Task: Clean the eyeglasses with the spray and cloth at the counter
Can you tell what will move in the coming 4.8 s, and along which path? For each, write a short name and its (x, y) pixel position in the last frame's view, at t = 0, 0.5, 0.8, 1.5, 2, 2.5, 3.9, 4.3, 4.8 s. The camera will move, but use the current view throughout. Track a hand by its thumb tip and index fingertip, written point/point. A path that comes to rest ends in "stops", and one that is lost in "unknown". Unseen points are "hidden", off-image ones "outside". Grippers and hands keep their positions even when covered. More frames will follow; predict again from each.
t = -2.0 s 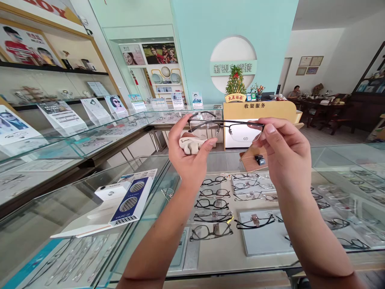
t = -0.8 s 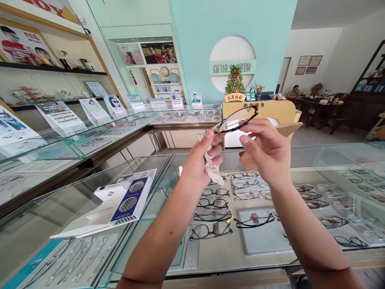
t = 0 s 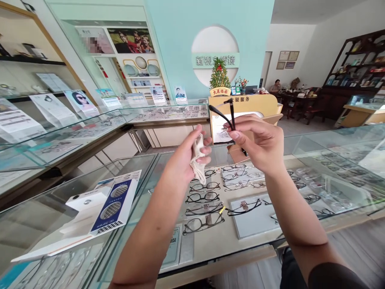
black-framed eyeglasses: (224, 122) (236, 198) (239, 207) (234, 204) stops
beige cleaning cloth: (198, 159) (185, 153) (187, 155) (185, 156) (174, 158) (174, 147) (176, 133) (165, 135) (159, 164)
thin silver round eyeglasses: (238, 185) (238, 185) (238, 185) (238, 185) (231, 169) (200, 140) (216, 139) (219, 131) (223, 140)
left hand: (204, 121)/(207, 135) (183, 107)/(190, 129) (186, 111)/(191, 129) (189, 119)/(189, 129) (187, 132)/(180, 134) (190, 136)/(188, 139) (185, 130)/(187, 131) (178, 131)/(177, 138) (168, 162)/(161, 161)
right hand: (229, 134)/(227, 136) (244, 188)/(243, 191) (245, 197)/(244, 201) (241, 185)/(241, 186) (239, 169)/(236, 171) (216, 136)/(210, 136) (221, 136)/(226, 139) (227, 126)/(231, 132) (227, 124)/(227, 130)

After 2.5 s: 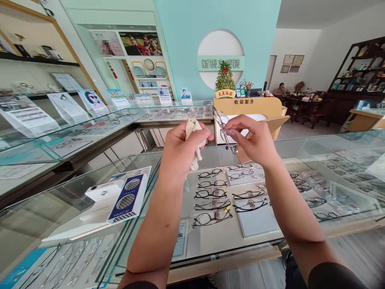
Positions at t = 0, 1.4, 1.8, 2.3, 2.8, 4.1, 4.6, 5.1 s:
beige cleaning cloth: (194, 140) (192, 129) (183, 130) (170, 160) hidden (198, 178) (196, 174) (188, 175)
thin silver round eyeglasses: (224, 132) (238, 131) (242, 124) (245, 132) (237, 135) (219, 156) (221, 154) (228, 158)
small white spray bottle: (189, 158) (189, 158) (189, 158) (189, 158) (190, 162) (212, 175) (212, 171) (198, 161)
left hand: (209, 131)/(206, 133) (201, 126)/(202, 127) (194, 127)/(193, 133) (179, 158)/(171, 158) (191, 163)/(185, 166) (185, 151)/(199, 171) (195, 155)/(203, 170) (195, 154)/(193, 159)
right hand: (230, 132)/(225, 132) (235, 132)/(240, 135) (242, 122)/(244, 129) (241, 121)/(240, 127) (234, 127)/(234, 131) (218, 163)/(221, 165) (221, 161)/(223, 162) (227, 155)/(228, 157)

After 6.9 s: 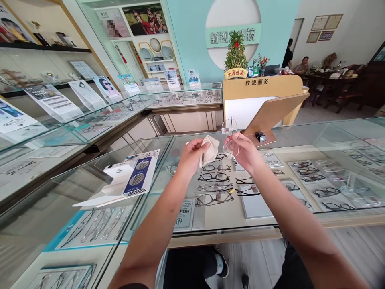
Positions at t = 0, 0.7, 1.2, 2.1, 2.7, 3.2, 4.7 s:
beige cleaning cloth: (209, 150) (222, 162) (221, 160) (218, 159) (217, 157) (208, 153) (211, 153)
thin silver round eyeglasses: (230, 136) (223, 139) (221, 139) (221, 140) (222, 139) (219, 142) (216, 151)
left hand: (211, 143)/(207, 142) (222, 148)/(225, 154) (227, 152)/(224, 149) (218, 147)/(221, 147) (221, 149)/(221, 146) (205, 140)/(206, 153) (216, 151)/(215, 143)
right hand: (232, 137)/(234, 140) (226, 141)/(227, 144) (223, 144)/(225, 147) (222, 144)/(222, 148) (222, 144)/(223, 147) (223, 145)/(226, 148) (218, 153)/(217, 154)

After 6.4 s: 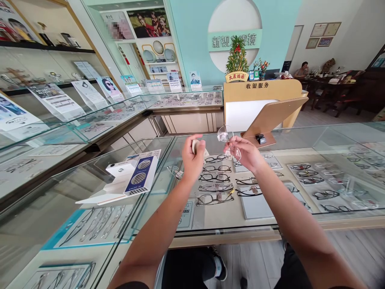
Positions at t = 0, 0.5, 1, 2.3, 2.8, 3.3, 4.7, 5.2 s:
beige cleaning cloth: (199, 148) (210, 156) (199, 152) (192, 111) (200, 114) (202, 114) (199, 110) (197, 112)
thin silver round eyeglasses: (229, 141) (221, 150) (217, 143) (236, 91) (238, 93) (240, 93) (237, 94) (239, 91)
left hand: (204, 141)/(202, 138) (228, 160)/(218, 141) (215, 149)/(200, 139) (226, 109)/(201, 78) (230, 109)/(206, 80) (231, 110)/(210, 80) (224, 109)/(206, 84) (226, 107)/(204, 81)
right hand: (231, 142)/(232, 146) (231, 151)/(232, 157) (232, 144)/(233, 144) (251, 111)/(269, 72) (255, 109)/(265, 76) (257, 110)/(266, 79) (253, 113)/(278, 67) (255, 112)/(273, 74)

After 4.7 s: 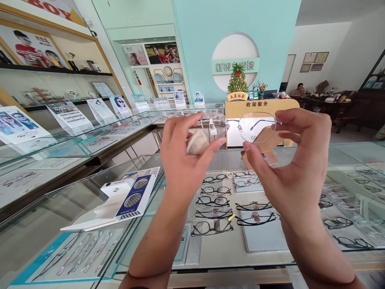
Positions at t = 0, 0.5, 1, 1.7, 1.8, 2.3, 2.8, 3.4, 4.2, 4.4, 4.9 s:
beige cleaning cloth: (198, 141) (195, 145) (200, 151) (200, 151) (200, 151) (200, 148) (199, 141) (199, 144) (220, 170) (221, 164) (198, 152)
thin silver round eyeglasses: (235, 128) (237, 126) (239, 127) (241, 127) (242, 127) (239, 126) (234, 125) (234, 125) (244, 123) (256, 114) (242, 181)
left hand: (223, 140)/(205, 117) (224, 139)/(203, 117) (228, 144)/(208, 118) (236, 150)/(210, 116) (235, 150)/(211, 116) (230, 143)/(205, 117) (223, 136)/(201, 114) (226, 137)/(200, 113) (236, 134)/(238, 142) (226, 129)/(231, 139) (209, 130)/(204, 136)
right hand: (250, 147)/(272, 110) (253, 145)/(268, 113) (253, 143)/(265, 114) (255, 143)/(267, 115) (255, 143)/(267, 115) (253, 144)/(269, 114) (275, 122)/(263, 120) (272, 121)/(268, 117) (246, 136)/(239, 134) (255, 132)/(247, 133) (252, 181)/(251, 184)

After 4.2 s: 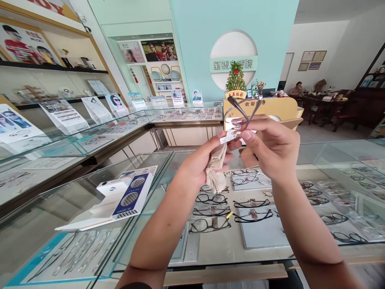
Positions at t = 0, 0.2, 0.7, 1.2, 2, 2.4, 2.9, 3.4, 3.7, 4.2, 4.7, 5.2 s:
beige cleaning cloth: (217, 167) (218, 162) (194, 150) (200, 150) (208, 152) (206, 153) (206, 152) (202, 159) (204, 165) (201, 166) (204, 153) (197, 157)
thin silver round eyeglasses: (238, 119) (251, 108) (234, 179) (239, 185) (241, 189) stops
dark round-framed eyeglasses: (245, 180) (245, 180) (245, 180) (245, 180) (245, 180) (245, 180) (243, 171) (215, 127) (194, 135) (203, 139) (213, 141) (219, 144)
left hand: (232, 131)/(234, 139) (222, 126)/(228, 137) (204, 127)/(200, 134) (212, 130)/(208, 130) (221, 127)/(212, 144) (218, 127)/(210, 145) (218, 129)/(214, 144) (225, 136)/(218, 150) (219, 133)/(217, 142) (220, 134)/(207, 143) (225, 139)/(219, 146) (209, 136)/(200, 144)
right hand: (242, 133)/(235, 132) (251, 129)/(243, 130) (250, 179)/(249, 182) (253, 188)/(255, 195) (251, 184)/(253, 189) (250, 183)/(255, 194) (250, 173)/(246, 177) (228, 139)/(220, 122) (216, 155)/(207, 132) (224, 148)/(212, 137) (226, 140)/(228, 141) (233, 143)/(237, 145)

